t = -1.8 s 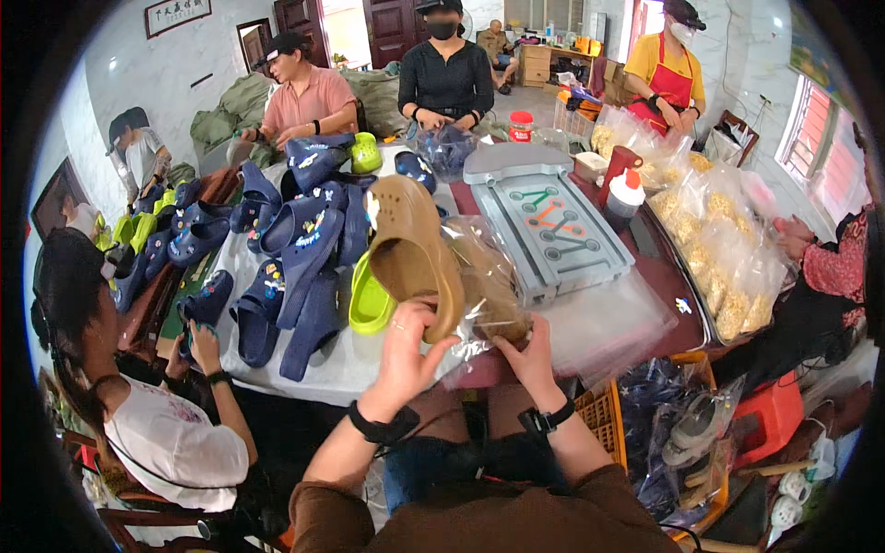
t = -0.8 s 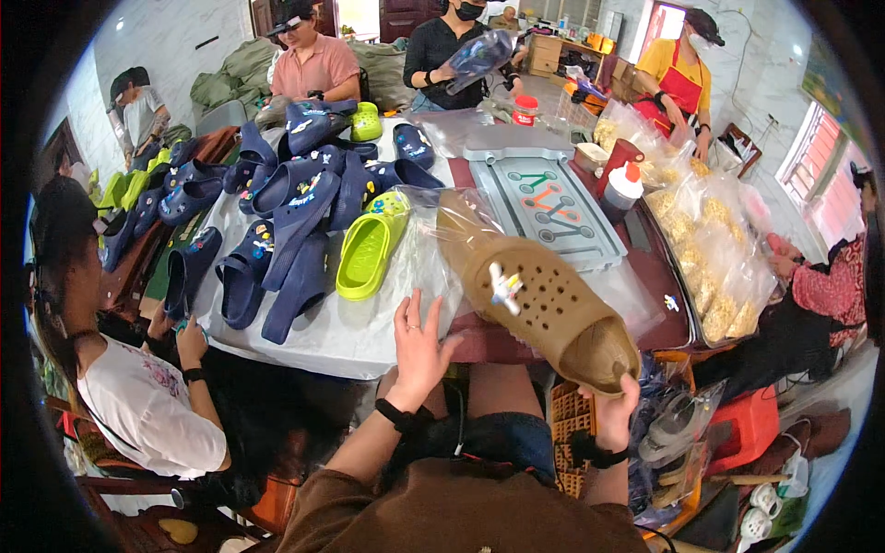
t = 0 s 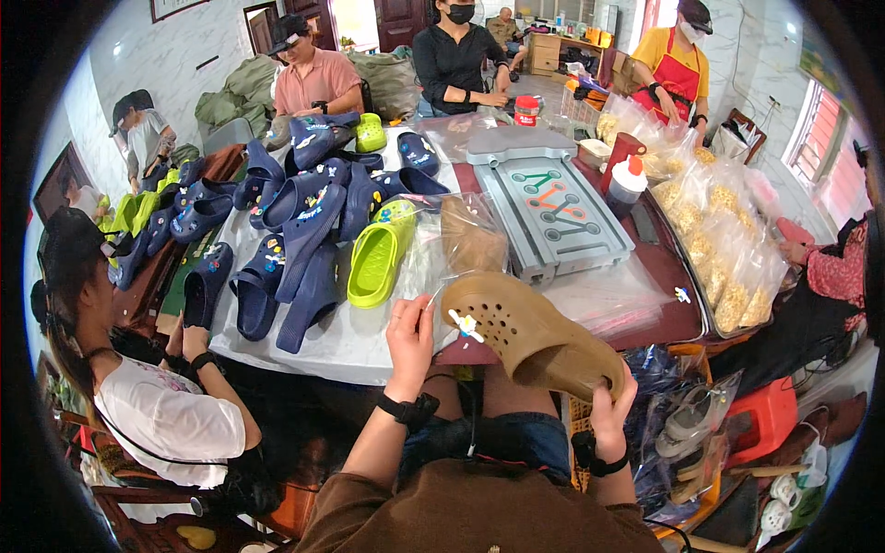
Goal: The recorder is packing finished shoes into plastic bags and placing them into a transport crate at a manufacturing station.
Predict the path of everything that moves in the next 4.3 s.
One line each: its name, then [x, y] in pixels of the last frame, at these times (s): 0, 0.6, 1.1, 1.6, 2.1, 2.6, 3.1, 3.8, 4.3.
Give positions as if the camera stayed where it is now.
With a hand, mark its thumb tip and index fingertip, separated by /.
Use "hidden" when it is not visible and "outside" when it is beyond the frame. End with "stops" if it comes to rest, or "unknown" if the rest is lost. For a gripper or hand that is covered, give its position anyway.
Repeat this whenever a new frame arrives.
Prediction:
brown clog with white charm: [531, 336] [490, 318] [467, 303] [434, 312] [433, 313] [451, 306] [441, 294] [443, 286] [448, 281]
brown clog: [473, 238] [473, 238] [473, 261] [455, 262] [461, 271] [490, 276] [482, 274] [481, 269] [488, 260]
clear plastic bag: [451, 249] [465, 259] [458, 268] [450, 276] [453, 281] [467, 282] [460, 276] [454, 278] [459, 272]
left hand: [427, 306]/[428, 299] [450, 312]/[449, 299] [449, 316]/[451, 301] [430, 339]/[428, 329] [442, 354]/[396, 315] [441, 350]/[405, 319] [425, 345]/[414, 315] [428, 347]/[414, 321] [434, 349]/[428, 324]
right hand: [597, 382]/[599, 351] [534, 362]/[544, 332] [496, 355]/[517, 328] [450, 387]/[474, 331] [463, 387]/[483, 306] [477, 378]/[505, 324] [449, 371]/[495, 309] [476, 347]/[522, 311] [482, 329]/[498, 326]

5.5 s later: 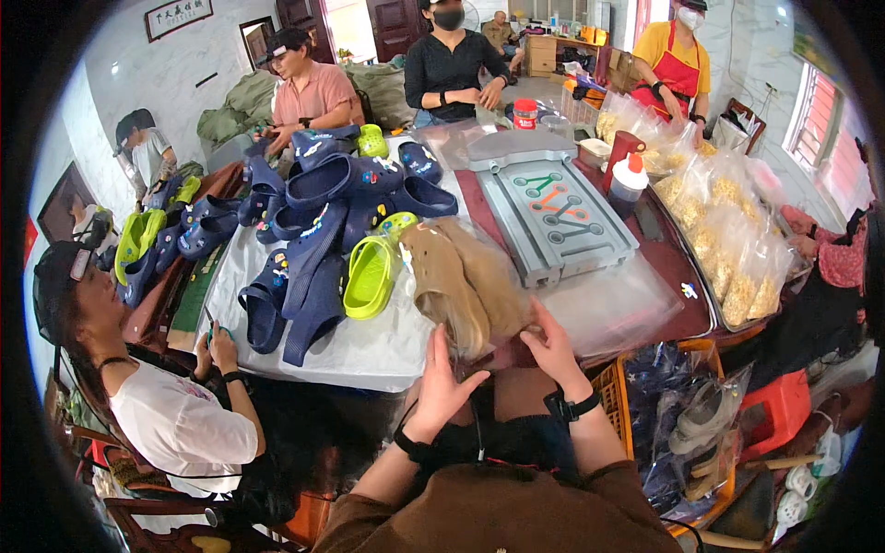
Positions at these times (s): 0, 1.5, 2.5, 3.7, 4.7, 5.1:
brown clog with white charm: [445, 290] [449, 287] [698, 290] [723, 445] [717, 449] [717, 449]
brown clog: [489, 276] [484, 266] [738, 285] [743, 459] [731, 467] [731, 467]
clear plastic bag: [467, 288] [465, 276] [720, 296] [736, 454] [726, 460] [726, 460]
left hand: [482, 373]/[439, 325] [475, 376]/[459, 356] [438, 368]/[437, 344] [442, 370]/[441, 346] [375, 329]/[364, 306] [384, 327]/[372, 297]
right hand: [523, 335]/[538, 295] [443, 360]/[487, 296] [721, 371]/[760, 341] [695, 457]/[718, 462] [460, 366]/[457, 342] [471, 383]/[465, 355]

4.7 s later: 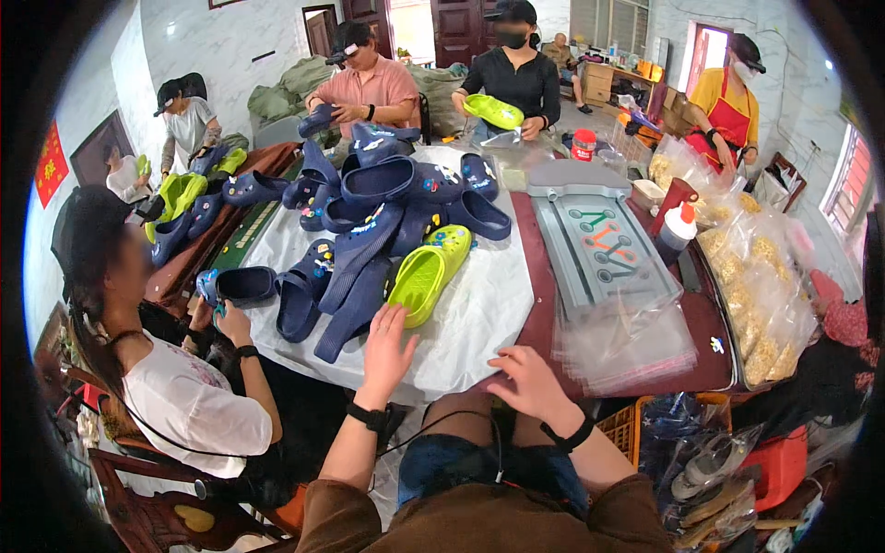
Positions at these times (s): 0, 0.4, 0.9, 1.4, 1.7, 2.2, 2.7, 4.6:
navy clog with colorful charms: [351, 312] [351, 312] [357, 301] [434, 276] [472, 283] [478, 288] stops
clear plastic bag: hidden hidden hidden hidden hidden hidden [647, 346] [478, 285]
left hand: [413, 338]/[407, 313] [420, 336]/[414, 304] [335, 342]/[322, 313] [398, 302]/[390, 278] [438, 305]/[428, 276] [574, 391]/[596, 353] [575, 410]/[604, 366] [469, 359]/[451, 312]
right hand: [494, 388]/[495, 364] [499, 405]/[498, 377] [500, 404]/[500, 379] [608, 336]/[622, 308] [610, 318]/[603, 288] [646, 388]/[647, 386] [642, 385]/[648, 383] [514, 437]/[518, 420]

